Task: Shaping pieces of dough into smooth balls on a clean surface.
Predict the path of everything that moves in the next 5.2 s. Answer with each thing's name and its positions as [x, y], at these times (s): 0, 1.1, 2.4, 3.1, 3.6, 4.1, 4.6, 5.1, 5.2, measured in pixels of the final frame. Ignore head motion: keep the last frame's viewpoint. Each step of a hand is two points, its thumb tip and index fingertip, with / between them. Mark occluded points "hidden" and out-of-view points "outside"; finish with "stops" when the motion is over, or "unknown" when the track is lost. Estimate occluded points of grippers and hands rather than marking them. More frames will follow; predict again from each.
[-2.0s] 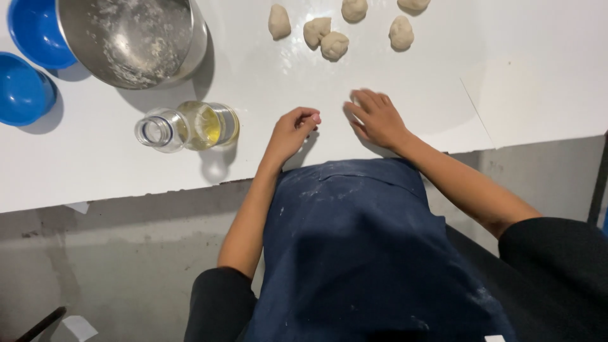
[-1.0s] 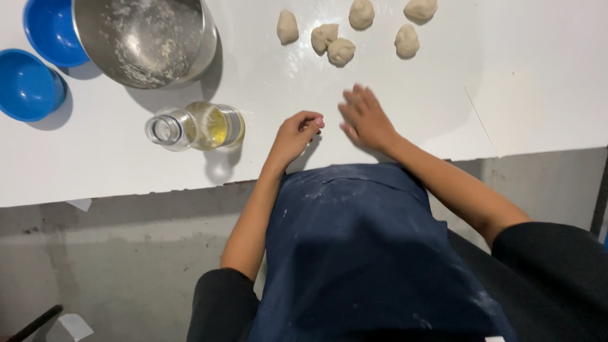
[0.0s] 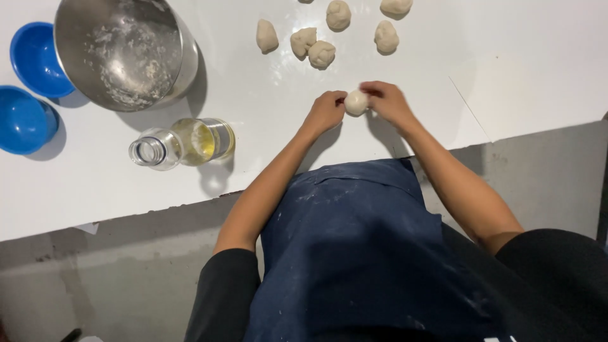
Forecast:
smooth dough ball: [356, 103] [352, 110] [349, 113] stops
left hand: [342, 103]/[346, 95] [341, 107]/[356, 90] [356, 86]/[347, 99] [347, 133]/[344, 101] [352, 134]/[360, 100] [350, 134]/[361, 103] [341, 127]/[349, 101] stops
right hand: [376, 95]/[366, 85] [378, 109]/[371, 104] [372, 108]/[362, 107] [367, 103]/[360, 103] [372, 109]/[365, 101] [380, 123]/[373, 115] [366, 121]/[361, 96] [351, 129]/[347, 104] [354, 129]/[350, 103]

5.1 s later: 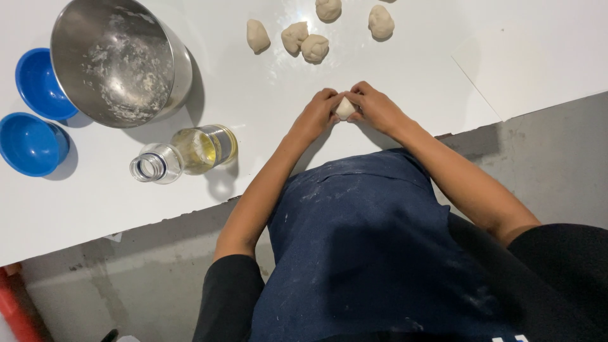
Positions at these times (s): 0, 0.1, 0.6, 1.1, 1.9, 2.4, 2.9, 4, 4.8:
smooth dough ball: [345, 107] [346, 107] [347, 105] [347, 108] [344, 112] [352, 99] [361, 106] [343, 93] outside
left hand: [339, 120]/[345, 94] [339, 122]/[344, 96] [336, 109]/[341, 101] [336, 96]/[343, 94] [338, 122]/[349, 106] [358, 116]/[355, 85] [359, 127]/[363, 88] [337, 118]/[329, 73] [320, 6]/outside
right hand: [350, 122]/[343, 95] [352, 121]/[345, 94] [366, 102]/[357, 94] [361, 104]/[350, 99] [386, 112]/[375, 102] [364, 70]/[332, 85] [363, 76]/[342, 87] [358, 78]/[341, 80] outside

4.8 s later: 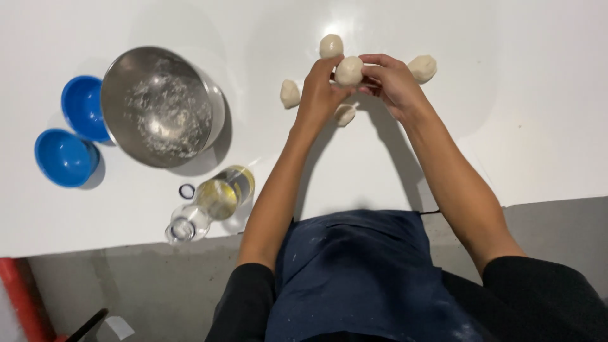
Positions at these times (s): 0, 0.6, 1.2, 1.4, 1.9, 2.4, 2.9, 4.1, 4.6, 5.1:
smooth dough ball: [350, 71] [364, 42] [354, 38] [354, 38] [354, 38] [354, 38] [354, 38] hidden hidden hidden
lumpy dough piece: [324, 100] [324, 100] [309, 97] [303, 96] [308, 118] [307, 165] [357, 171] [349, 175] [347, 173] [345, 171]
left hand: [355, 90]/[342, 56] [349, 46]/[361, 15] [283, 137]/[279, 122] [276, 142]/[275, 132] [279, 151]/[284, 144] [309, 179]/[306, 150] [350, 187]/[354, 159] [309, 194]/[309, 187] [335, 178]/[335, 159] [320, 182]/[318, 175]
right hand: [365, 65]/[358, 59] [392, 41]/[390, 27] [302, 121]/[298, 89] [305, 106]/[296, 93] [305, 128]/[295, 112] [302, 186]/[301, 150] [362, 184]/[361, 167] [340, 146]/[357, 117] [336, 181]/[339, 157] [337, 173]/[345, 169]

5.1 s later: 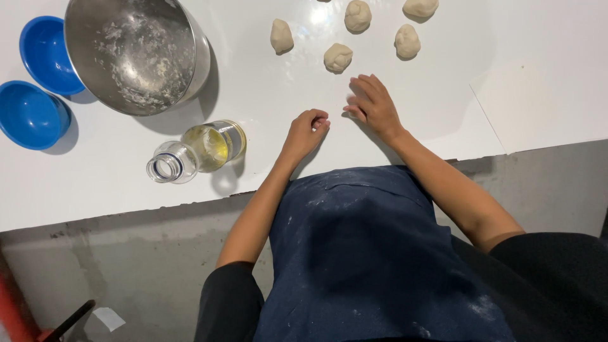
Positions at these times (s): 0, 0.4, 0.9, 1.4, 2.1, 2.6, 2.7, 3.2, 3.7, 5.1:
lumpy dough piece: [354, 110] [353, 108] [351, 106] [354, 97] [360, 100] [365, 103] [363, 101] hidden hidden [356, 111]
left hand: [328, 123]/[325, 117] [323, 122]/[323, 117] [331, 117]/[331, 105] [300, 132]/[301, 127] [295, 135]/[298, 131] [312, 126]/[314, 122] [314, 127]/[314, 124] [303, 138]/[306, 135] [300, 133]/[302, 129] [297, 134]/[300, 130]
right hand: [346, 113]/[355, 107] [338, 111]/[334, 85] [372, 94]/[368, 73] [351, 104]/[345, 82] [355, 108]/[357, 81] [394, 79]/[391, 61] [366, 86]/[369, 65] [348, 114]/[343, 88] [347, 117]/[351, 87] [345, 128]/[344, 103]

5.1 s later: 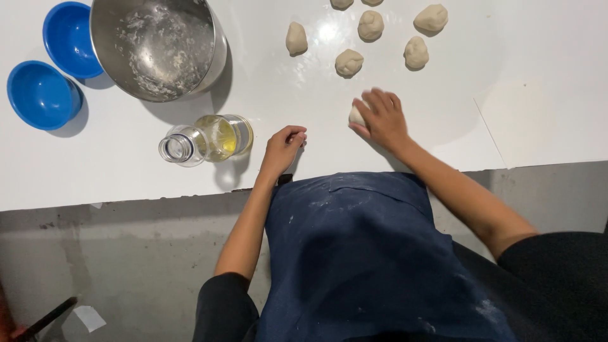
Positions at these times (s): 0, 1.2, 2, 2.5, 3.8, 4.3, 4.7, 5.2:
lumpy dough piece: [360, 116] [361, 129] [360, 122] [360, 118] [366, 112] stops
left hand: [303, 134]/[305, 132] [299, 136]/[302, 134] [301, 136]/[304, 132] [314, 119]/[316, 115] [363, 133]/[370, 97] [363, 108]/[363, 99] [363, 109]/[363, 101] [363, 115]/[364, 105]
right hand: [349, 133]/[349, 108] [356, 141]/[349, 128] [358, 110]/[361, 95] [353, 138]/[346, 119] [381, 114]/[384, 96] [372, 107]/[373, 102] [374, 100]/[371, 106] [377, 102]/[374, 103]

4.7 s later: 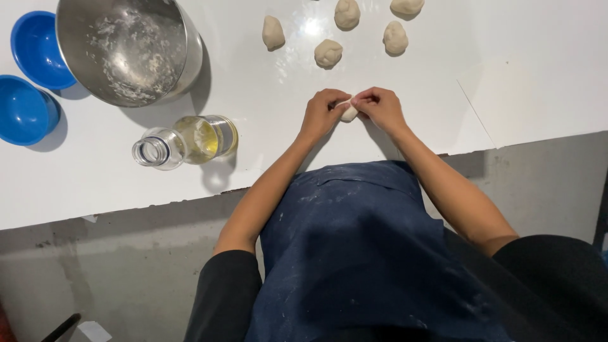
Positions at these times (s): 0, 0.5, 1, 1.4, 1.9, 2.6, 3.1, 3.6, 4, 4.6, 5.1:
left hand: [347, 105]/[348, 97] [348, 111]/[348, 101] [347, 104]/[342, 95] [345, 107]/[341, 96] [347, 114]/[342, 98] [348, 107]/[341, 100] [316, 93]/[315, 96] [309, 97]/[314, 101] stops
right hand: [357, 95]/[356, 101] [361, 97]/[359, 98] [351, 114]/[357, 101] [355, 100]/[356, 101] [351, 106]/[358, 105] [351, 111]/[357, 106] [332, 121]/[334, 92] [339, 119]/[338, 93] [317, 123]/[319, 87] [319, 115]/[323, 77] [328, 108]/[323, 80]

